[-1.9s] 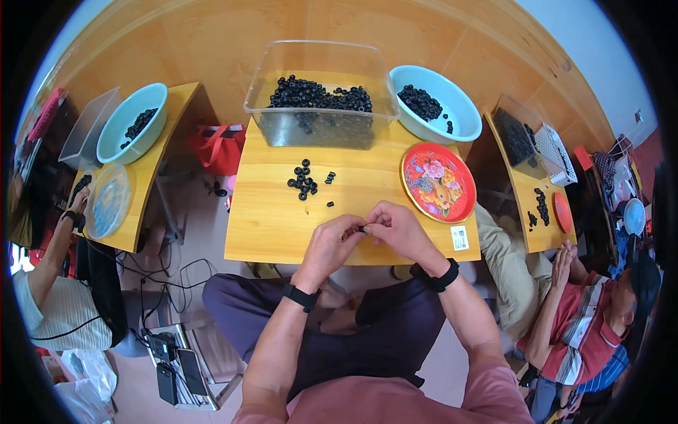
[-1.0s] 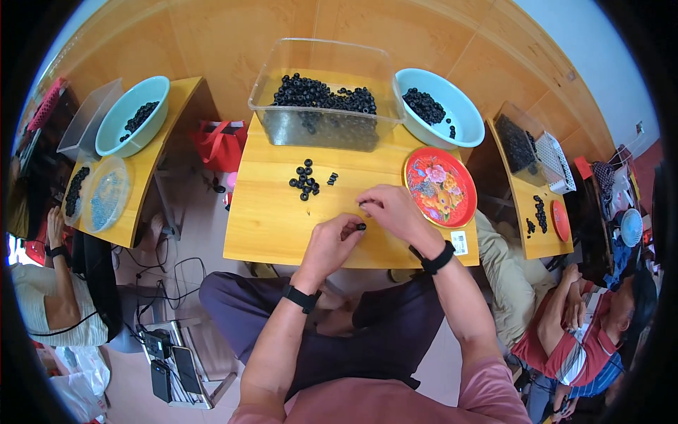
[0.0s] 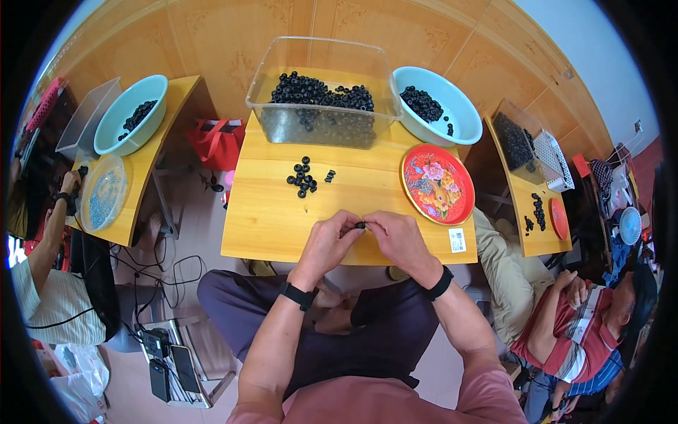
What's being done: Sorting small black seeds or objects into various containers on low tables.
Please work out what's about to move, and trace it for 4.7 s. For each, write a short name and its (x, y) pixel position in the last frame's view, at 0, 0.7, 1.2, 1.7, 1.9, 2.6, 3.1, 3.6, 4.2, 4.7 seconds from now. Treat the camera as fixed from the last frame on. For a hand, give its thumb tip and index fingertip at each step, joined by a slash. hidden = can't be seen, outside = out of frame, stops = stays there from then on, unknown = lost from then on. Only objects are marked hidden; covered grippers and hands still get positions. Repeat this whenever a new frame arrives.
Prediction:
left hand: (361, 230)/(356, 222) (357, 225)/(351, 217) (367, 240)/(358, 225) (366, 240)/(355, 232) (365, 240)/(355, 234) (364, 235)/(358, 227) (343, 209)/(328, 227) (350, 224)/(336, 228) (345, 339)/(343, 326) outside
right hand: (371, 224)/(368, 219) (368, 222)/(364, 212) (363, 228)/(365, 225) (361, 229)/(365, 232) (360, 232)/(363, 234) (449, 134)/(450, 123) (412, 247)/(414, 246) (410, 321)/(417, 305) (408, 305)/(414, 290) (413, 309)/(418, 296)

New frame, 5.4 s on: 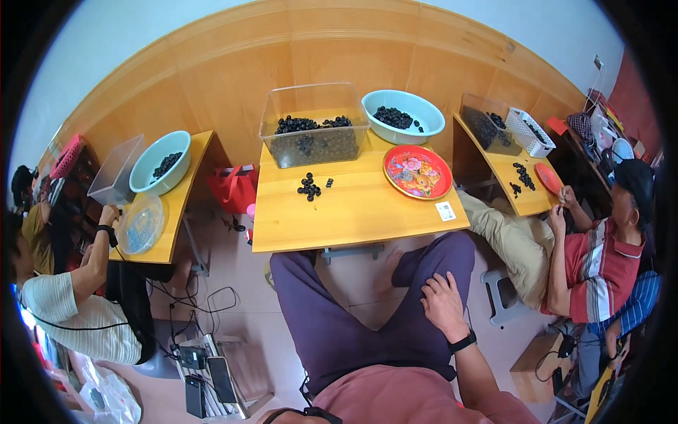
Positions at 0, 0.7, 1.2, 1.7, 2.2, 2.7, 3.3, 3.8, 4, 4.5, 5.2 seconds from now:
cluster of small black wheels: (309, 188) (309, 188) (301, 187) (315, 192) (331, 199) (321, 197) stops
left hand: outside/(316, 421) (368, 297)/(375, 285) (314, 193)/(295, 167) (329, 196)/(328, 182) (344, 215)/(341, 193) (309, 231)/(304, 219) (316, 226)/(313, 218) (311, 220)/(310, 215) (313, 223)/(311, 218) (312, 225)/(312, 217) (328, 230)/(327, 223)
right hand: (426, 299)/(426, 287) (401, 302)/(400, 294) (405, 299)/(405, 294) (397, 298)/(397, 293) (391, 290)/(393, 288) (388, 285)/(389, 283) (385, 291)/(386, 290) (405, 234)/(404, 234) (410, 187)/(407, 187) (403, 192)/(401, 189) (377, 215)/(377, 213)

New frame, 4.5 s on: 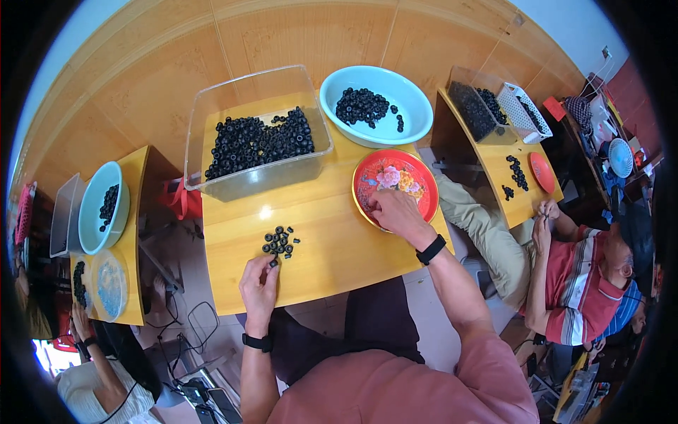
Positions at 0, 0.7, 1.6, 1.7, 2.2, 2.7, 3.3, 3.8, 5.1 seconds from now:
small black wheel: (273, 263) (291, 268) (288, 269) (289, 269) (287, 267) (291, 269) (305, 266) (299, 274) (305, 271)
clear plastic bag with a brown snack: hidden hidden hidden hidden hidden hidden hidden (432, 254) (364, 229)
left hand: (274, 269)/(273, 261) (293, 273)/(290, 264) (290, 273)/(286, 267) (289, 274)/(286, 267) (287, 270)/(285, 265) (291, 273)/(287, 267) (305, 271)/(299, 264) (301, 277)/(296, 270) (306, 275)/(302, 268)
right hand: (378, 210)/(375, 205) (347, 248)/(347, 244) (340, 252)/(341, 248) (338, 254)/(340, 248) (337, 253)/(337, 248) (306, 273)/(303, 270) (322, 262)/(321, 259) (307, 273)/(307, 269) (390, 243)/(388, 229)

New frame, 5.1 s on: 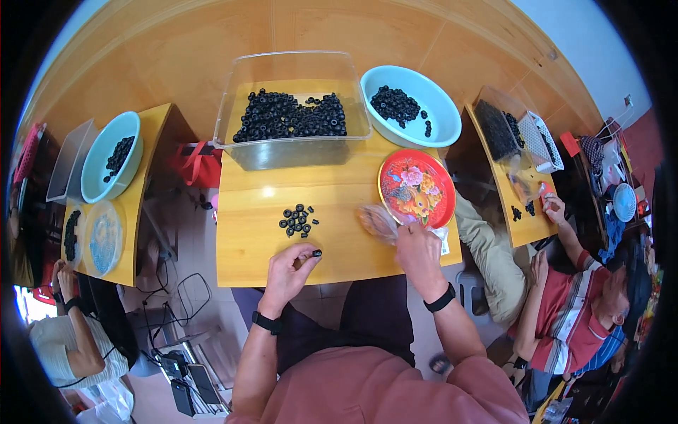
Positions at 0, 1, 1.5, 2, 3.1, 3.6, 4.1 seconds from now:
clear plastic bag with a brown snack: (381, 222) (367, 183) (267, 193) (254, 193) (258, 187) stops
right hand: (404, 240)/(405, 226) (397, 170)/(387, 167) (285, 179)/(279, 181) (291, 182)/(279, 169) (327, 220)/(325, 216) (330, 224)/(328, 221) (326, 243)/(325, 237)

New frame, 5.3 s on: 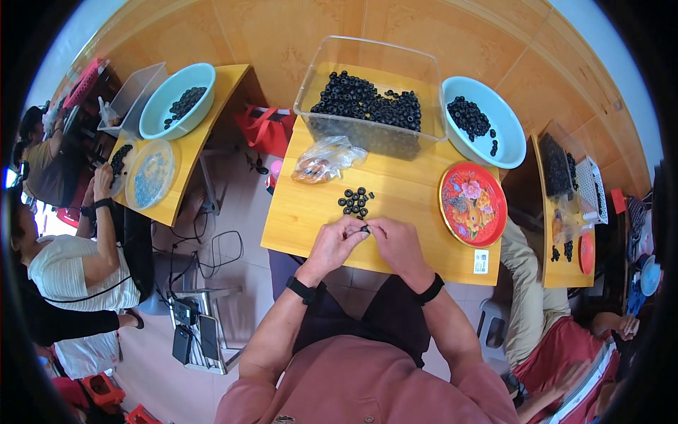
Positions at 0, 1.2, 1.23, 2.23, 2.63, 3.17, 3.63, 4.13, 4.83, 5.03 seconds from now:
small black wheel: (364, 229) (354, 239) (354, 239) hidden hidden hidden hidden hidden hidden hidden
small black wheel: hidden hidden hidden hidden hidden hidden (356, 238) (368, 225) (358, 229) (355, 231)
left hand: (366, 233)/(363, 227) (369, 246)/(363, 233) (366, 247)/(360, 234) (368, 247)/(354, 242) (377, 245)/(369, 235) (369, 242)/(359, 244) (367, 234)/(364, 233) (363, 232)/(363, 218) (359, 235)/(361, 222) (358, 236)/(357, 226)
right hand: (373, 226)/(371, 225) (363, 235)/(366, 233) (360, 236)/(362, 234) (357, 239)/(358, 236) (471, 163)/(467, 154) (379, 196)/(374, 191) (366, 188)/(362, 187) (372, 227)/(370, 221) (378, 240)/(378, 233) (390, 244)/(390, 236)

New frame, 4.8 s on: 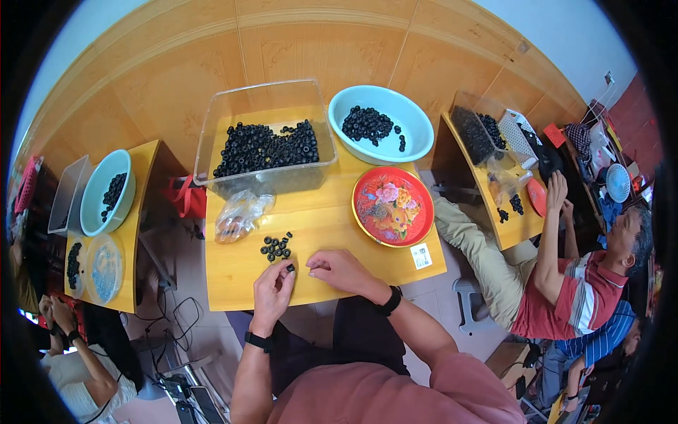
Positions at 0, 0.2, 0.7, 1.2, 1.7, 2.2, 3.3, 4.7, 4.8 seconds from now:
small black wheel: (290, 268) (288, 271) (286, 271) (284, 268) (275, 268) (281, 265) (295, 267) stops
left hand: (293, 273)/(291, 262) (294, 274)/(288, 266) (293, 274)/(283, 272) (289, 274)/(279, 268) (280, 271)/(275, 265) (288, 267)/(282, 262) (297, 272)/(292, 265) stops
right hand: (312, 272)/(311, 265) (325, 272)/(324, 265) (401, 210)/(399, 205) (408, 202)/(407, 198) (407, 206)/(406, 202) (383, 218)/(377, 215) (325, 258)/(324, 254) (303, 231)/(293, 230) (306, 232)/(298, 231)

